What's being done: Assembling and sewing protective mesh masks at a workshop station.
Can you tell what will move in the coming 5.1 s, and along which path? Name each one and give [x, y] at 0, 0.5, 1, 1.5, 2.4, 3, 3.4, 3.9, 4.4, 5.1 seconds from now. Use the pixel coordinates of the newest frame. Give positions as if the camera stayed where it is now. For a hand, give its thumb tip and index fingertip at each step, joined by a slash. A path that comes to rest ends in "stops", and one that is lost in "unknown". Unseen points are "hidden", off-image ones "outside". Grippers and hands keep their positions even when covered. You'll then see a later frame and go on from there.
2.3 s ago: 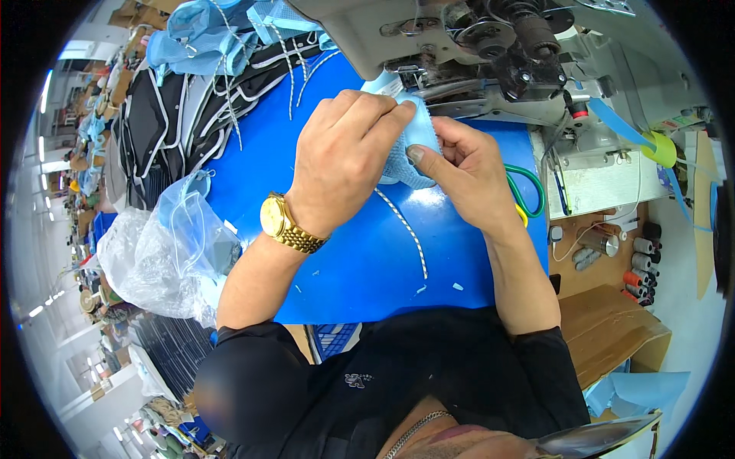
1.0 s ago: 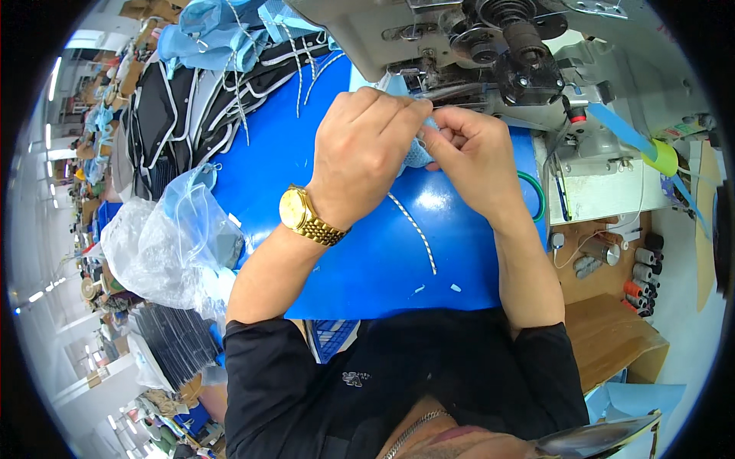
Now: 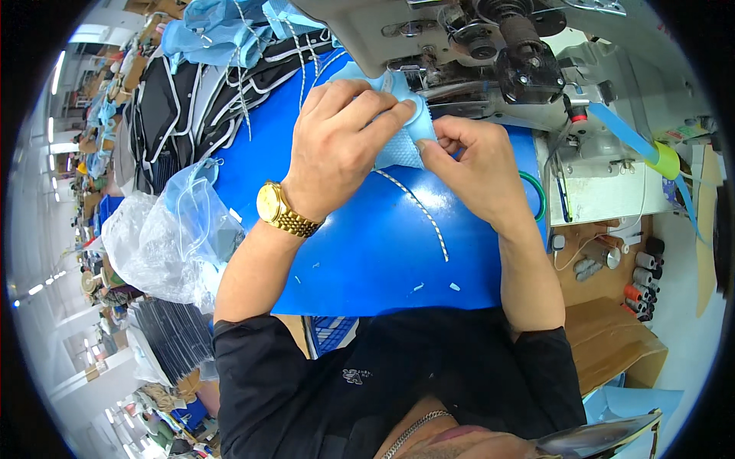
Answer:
light blue mesh drawstring pouch with round base: [396, 124] [397, 120] [397, 120] [395, 110] [396, 105] [398, 123] stops
right hand: [423, 148]/[436, 150] [421, 140]/[425, 146] [421, 140]/[421, 146] [425, 126]/[421, 127] [423, 134]/[442, 146] [425, 138]/[421, 129] [424, 131]/[421, 122] [422, 143]/[435, 147] [422, 124]/[419, 123] [427, 128]/[440, 142]

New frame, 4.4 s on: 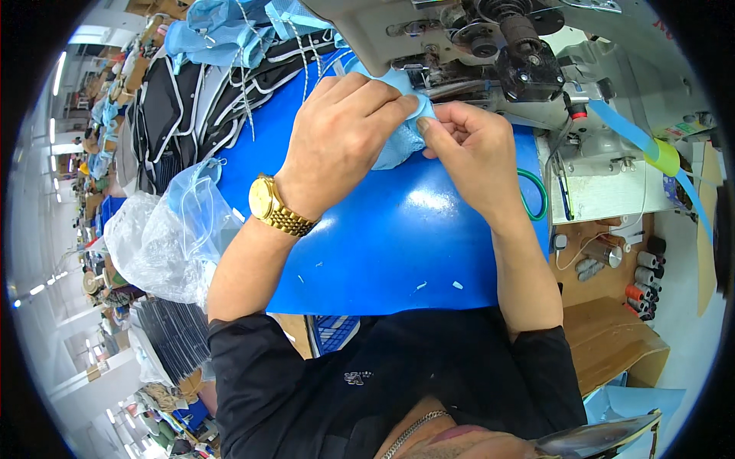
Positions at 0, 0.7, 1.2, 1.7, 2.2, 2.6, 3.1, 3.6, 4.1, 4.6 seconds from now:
left hand: [391, 120]/[409, 105] [387, 120]/[411, 103] [392, 136]/[410, 123] [392, 128]/[410, 113] [400, 122]/[416, 107] [403, 132]/[410, 123] [402, 132]/[412, 121] [410, 119]/[417, 108] [412, 111]/[415, 103] [396, 136]/[405, 120]
right hand: [425, 123]/[422, 122] [430, 127]/[443, 140] [425, 137]/[439, 147] [429, 127]/[441, 136] [425, 130]/[440, 142] [426, 136]/[437, 147] [427, 139]/[429, 145] [428, 123]/[429, 133] [429, 113]/[426, 124] [425, 112]/[417, 126]

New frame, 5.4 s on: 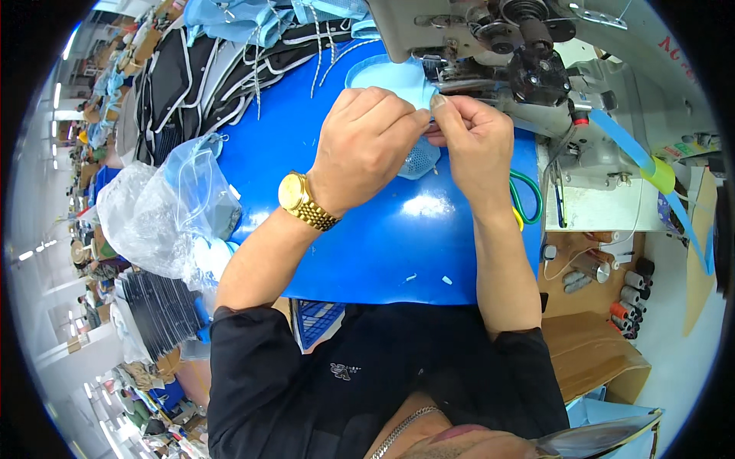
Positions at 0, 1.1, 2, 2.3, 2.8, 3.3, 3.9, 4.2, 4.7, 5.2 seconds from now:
light blue mesh drawstring pouch with round base: [404, 109] [405, 114] [403, 116] [402, 115] [397, 115] [404, 118] [401, 114] [395, 103] [406, 97] [404, 86]
left hand: [412, 130]/[423, 119] [410, 126]/[411, 110] [424, 120]/[433, 108] [414, 116]/[420, 105] [421, 121]/[428, 102] [415, 112]/[427, 99] [415, 112]/[424, 98] [425, 111]/[424, 102] [424, 103]/[424, 98] [439, 107]/[438, 94]
right hand: [437, 98]/[427, 110] [561, 120]/[558, 121] [418, 146]/[420, 107] [422, 154]/[422, 113] [422, 145]/[415, 104] [426, 145]/[419, 104] [430, 138]/[417, 103] [438, 135]/[423, 106] [501, 173]/[492, 148] unknown

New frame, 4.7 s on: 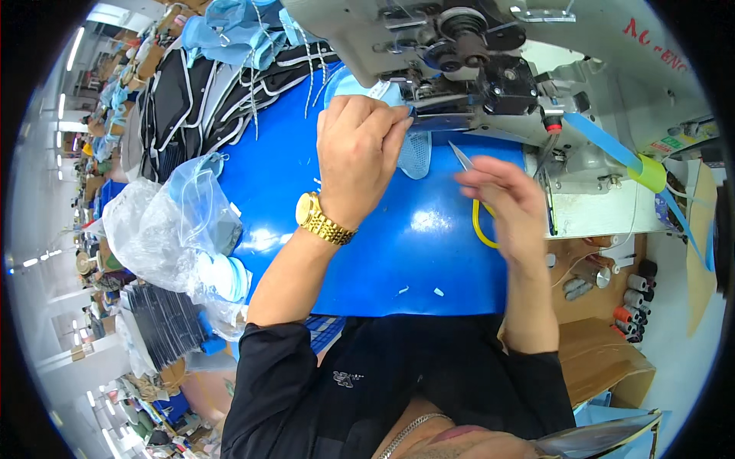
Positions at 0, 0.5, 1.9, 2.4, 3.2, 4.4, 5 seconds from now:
light blue mesh drawstring pouch with round base: [385, 117] [384, 106] [404, 113] [410, 134] [297, 257] hidden hidden
left hand: [402, 122]/[402, 117] [419, 125]/[416, 112] [387, 126]/[402, 102] [406, 160]/[421, 143] [246, 241]/[243, 233] [377, 127]/[375, 122] [405, 97]/[401, 85]

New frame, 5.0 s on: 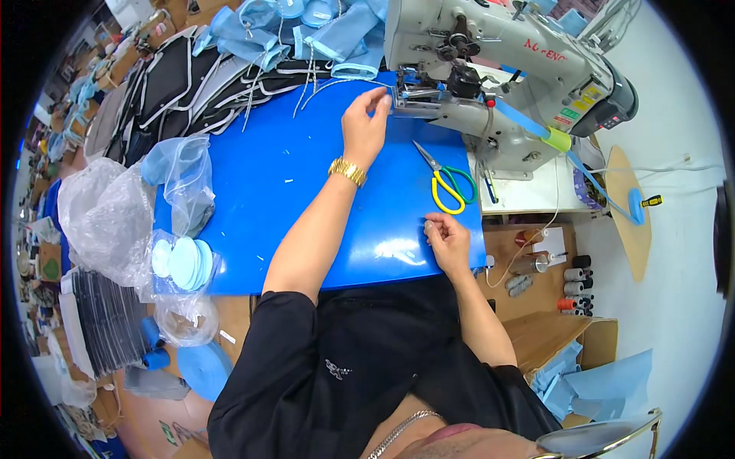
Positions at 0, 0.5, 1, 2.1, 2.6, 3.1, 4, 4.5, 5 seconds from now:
left hand: [389, 100]/[385, 93] [378, 88]/[381, 93] [400, 109]/[390, 102] [395, 110]/[389, 109] [403, 112]/[391, 90] [406, 104]/[394, 87] [405, 102]/[394, 86] [365, 176]/[356, 156] [352, 184]/[349, 172]
right hand: [426, 223]/[426, 219] [424, 227]/[422, 222] [503, 125]/[512, 105] [500, 112]/[506, 114] [493, 176]/[496, 158] [455, 220]/[456, 209] [448, 220]/[449, 213] [415, 283]/[414, 272] [461, 304]/[461, 295]

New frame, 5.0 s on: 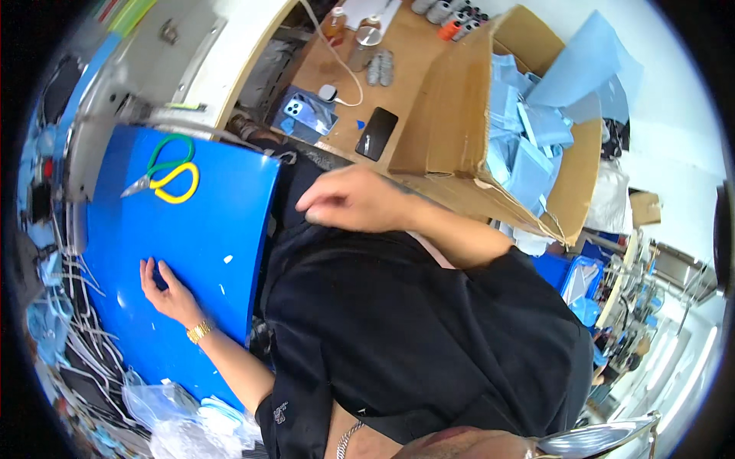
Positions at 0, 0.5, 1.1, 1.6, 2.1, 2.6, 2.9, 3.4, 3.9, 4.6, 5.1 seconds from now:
light blue mesh drawstring sleeve with open end: hidden [496, 86] [523, 72] [176, 223] [170, 329] [168, 346] [175, 340] [191, 318] [200, 322] [206, 334] [210, 327]
scissors with yellow and green handles: [161, 176] [161, 176] [161, 176] [161, 176] [161, 176] [161, 176] [161, 176] [161, 176] [156, 169] [229, 282] [228, 288]
left hand: [159, 265]/[148, 262] [153, 262]/[143, 259] [152, 258]/[143, 255] [250, 288]/[221, 285] [216, 324]/[190, 334] [192, 344]/[166, 350] [196, 364]/[178, 351] [186, 333]/[192, 323] [205, 325]/[201, 317] [208, 334]/[203, 321] [214, 326]/[210, 318]
right hand: [317, 217]/[306, 209] [486, 107]/[490, 94] [540, 67]/[540, 63] [209, 164]/[190, 152] [196, 309]/[185, 308] [196, 327]/[175, 343] [189, 317]/[177, 327] [197, 303]/[196, 298] [172, 161]/[150, 138] [264, 294]/[217, 275] [263, 299]/[218, 283]

